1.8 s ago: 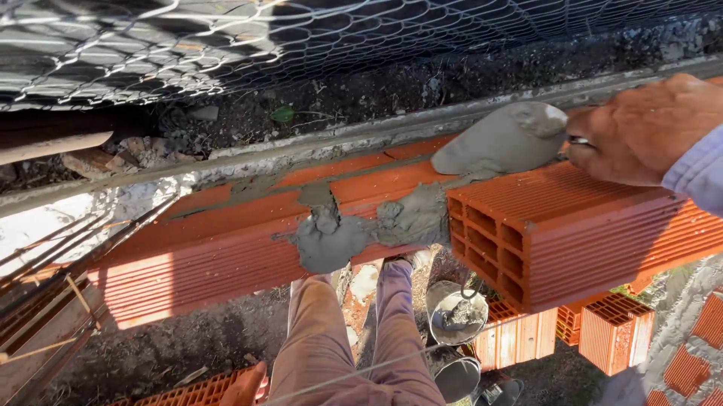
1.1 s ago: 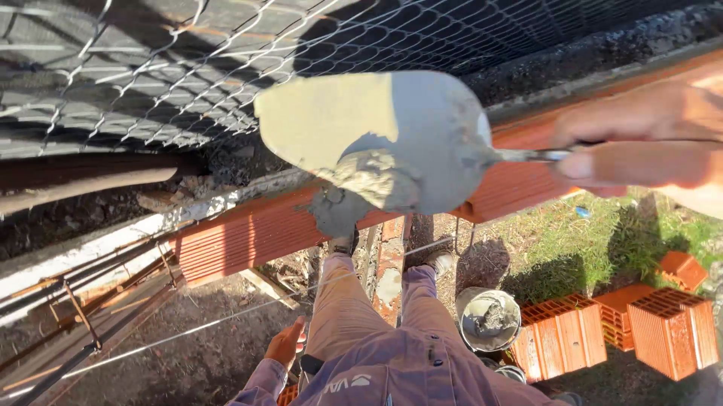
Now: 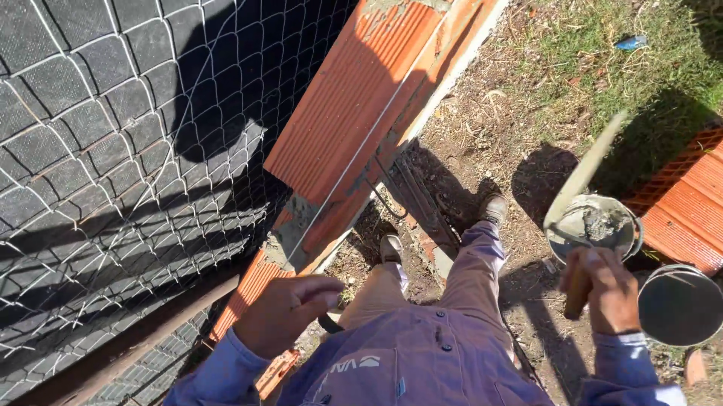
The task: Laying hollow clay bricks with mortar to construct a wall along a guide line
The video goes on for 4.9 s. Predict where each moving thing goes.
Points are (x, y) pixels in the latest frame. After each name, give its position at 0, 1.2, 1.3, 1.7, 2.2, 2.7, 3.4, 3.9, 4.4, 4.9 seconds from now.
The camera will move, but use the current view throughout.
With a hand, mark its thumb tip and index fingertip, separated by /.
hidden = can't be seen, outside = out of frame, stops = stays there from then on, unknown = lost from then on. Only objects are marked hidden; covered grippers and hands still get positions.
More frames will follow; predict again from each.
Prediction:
steel bricklaying trowel with wooden handle: (567, 203) (340, 245) (331, 241) (353, 236) (358, 204) (373, 188) (587, 272) (459, 170) (415, 70) (474, 172)
left hand: (334, 298)/(343, 288) (281, 183)/(255, 150) (278, 185)/(251, 152) (279, 184)/(254, 154) (282, 184)/(259, 152) (288, 180)/(265, 149) (319, 148)/(296, 89) (344, 164)/(308, 97) (349, 157)/(311, 91) (345, 162)/(314, 95)
right hand: (590, 253)/(568, 259) (349, 260)/(347, 274) (342, 256)/(339, 270) (361, 261)/(362, 274) (368, 232)/(366, 248) (377, 214)/(375, 226) (580, 297)/(573, 311) (501, 241)/(492, 242) (461, 135)/(460, 139) (493, 223)/(497, 227)

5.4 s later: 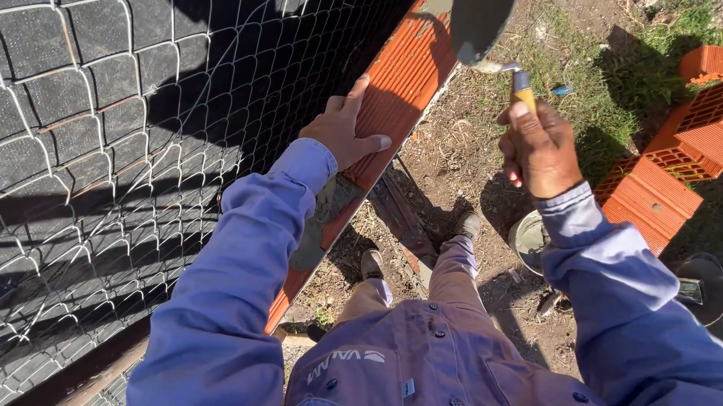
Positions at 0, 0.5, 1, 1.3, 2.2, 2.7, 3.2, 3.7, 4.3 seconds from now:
steel bricklaying trowel with wooden handle: (480, 39) (440, 50) (456, 31) (453, 37) (486, 80) (432, 168) (435, 122) (485, 68) (585, 160)
left hand: (389, 138)/(364, 75) (387, 140)/(362, 76) (388, 139)/(360, 74) (389, 140)/(361, 74) (389, 136)/(361, 71) (389, 132)/(362, 71) (390, 134)/(362, 70) (390, 135)/(361, 72) (416, 128)/(375, 55)
right hand: (517, 106)/(502, 123) (488, 93)/(488, 109) (483, 101)/(476, 115) (491, 112)/(479, 119) (498, 157)/(498, 156) (451, 167)/(443, 184) (448, 120)/(438, 137) (504, 69)/(489, 85) (540, 194)/(536, 202)

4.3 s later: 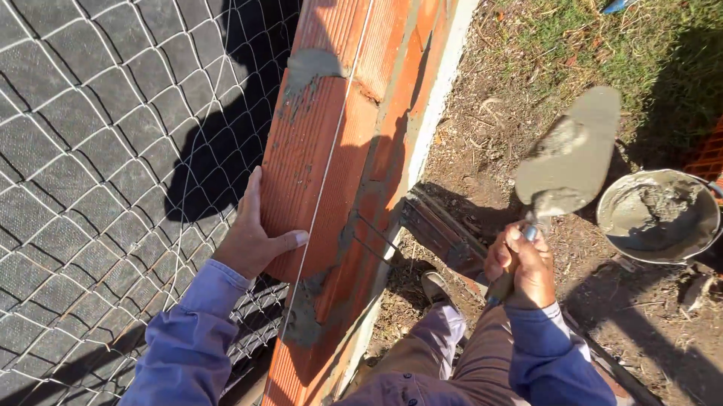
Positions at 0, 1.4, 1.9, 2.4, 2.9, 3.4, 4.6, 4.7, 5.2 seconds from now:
steel bricklaying trowel with wooden handle: (561, 169) (423, 187) (652, 251) (480, 281) (405, 319) (376, 276) (387, 88) (387, 83) (392, 24)
left hand: (308, 225)/(256, 162) (312, 229)/(259, 161) (302, 236)/(253, 170) (244, 238)/(214, 197) (212, 310)/(209, 289) (211, 379)/(197, 335) (227, 403)/(229, 345) outside/(225, 354) outside/(228, 372)
right hand: (512, 231)/(512, 239) (448, 207)/(452, 227) (659, 287)/(654, 310) (515, 327)/(533, 356) (438, 353)/(445, 374) (391, 293)/(400, 305) (408, 180)/(419, 170) (409, 186)/(418, 169) (413, 17)/(430, 46)

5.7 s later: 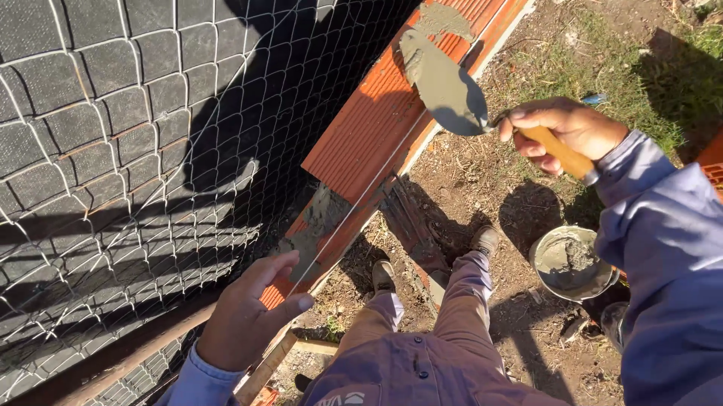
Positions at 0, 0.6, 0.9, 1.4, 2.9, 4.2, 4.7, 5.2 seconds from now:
steel bricklaying trowel with wooden handle: (458, 101) (642, 189) (484, 116) (466, 126) (413, 49) (408, 90) (383, 114) (393, 95)
left hand: (307, 299)/(297, 255) (324, 274)/(307, 235) (322, 277)/(306, 239) (293, 285)/(276, 253) (370, 150)/(348, 120) (357, 179)/(339, 138) (362, 177)/(340, 133) (361, 174)/(341, 133)
right hand: (516, 123)/(505, 142) (555, 229)/(560, 220) (447, 168)/(447, 177) (466, 172)/(457, 189) (504, 89)/(490, 62) (436, 157)/(450, 163) (426, 168)/(433, 167) (435, 164)/(441, 154)

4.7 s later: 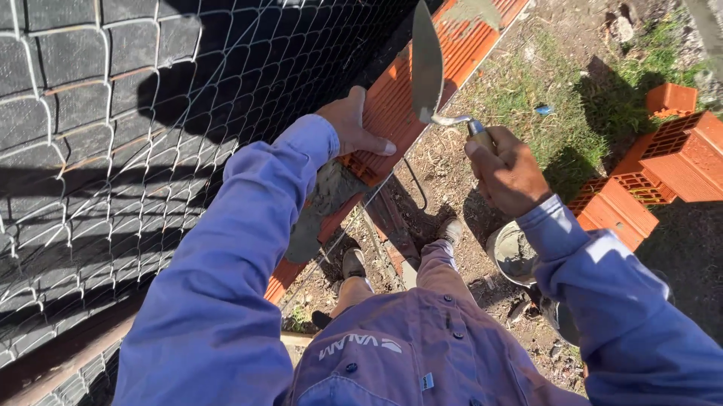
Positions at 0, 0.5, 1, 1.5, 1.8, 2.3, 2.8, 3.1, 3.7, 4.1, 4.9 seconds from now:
steel bricklaying trowel with wooden handle: (427, 88) (429, 72) (425, 59) (427, 84) (420, 92) (453, 90) (472, 163) (440, 163) (486, 97) (626, 85) (561, 217)
left hand: (398, 149)/(368, 106) (399, 146)/(370, 106) (402, 150)/(371, 104) (398, 152)/(372, 111) (400, 153)/(374, 109) (401, 153)/(371, 103) (401, 151)/(374, 106) (402, 155)/(374, 107) (408, 150)/(375, 102) (396, 152)/(373, 110) (396, 231)/(391, 220)
right hand: (468, 144)/(467, 145) (465, 144)/(466, 135) (464, 132)/(462, 133) (463, 139)/(466, 138) (459, 148)/(455, 143) (490, 145)/(483, 140) (489, 162)/(476, 174) (453, 152)/(440, 170) (506, 94)/(487, 107) (672, 130)/(638, 124) (564, 256)/(558, 273)

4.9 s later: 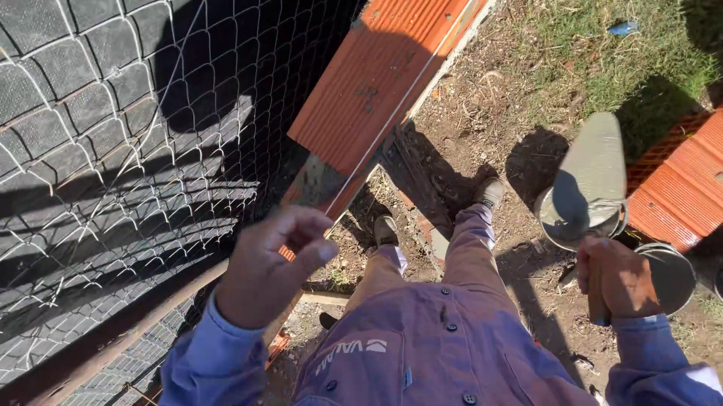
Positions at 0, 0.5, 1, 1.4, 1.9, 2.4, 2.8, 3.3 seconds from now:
steel bricklaying trowel with wooden handle: (590, 192) (401, 242) (366, 208) (384, 229) (662, 251) (400, 208) (369, 199) (394, 238)
left hand: (330, 246)/(330, 231) (341, 327)/(340, 321) (321, 337)/(322, 337) (324, 326)/(323, 327) (346, 296)/(342, 304) (339, 306)/(335, 316) (312, 327)/(311, 334) (318, 322)/(314, 329)
right hand: (589, 239)/(580, 260) (423, 249)/(422, 264) (373, 229)/(368, 239) (414, 280)/(406, 283) (628, 285)/(640, 312) (407, 227)/(407, 236) (374, 226)/(380, 233) (433, 279)/(435, 283)

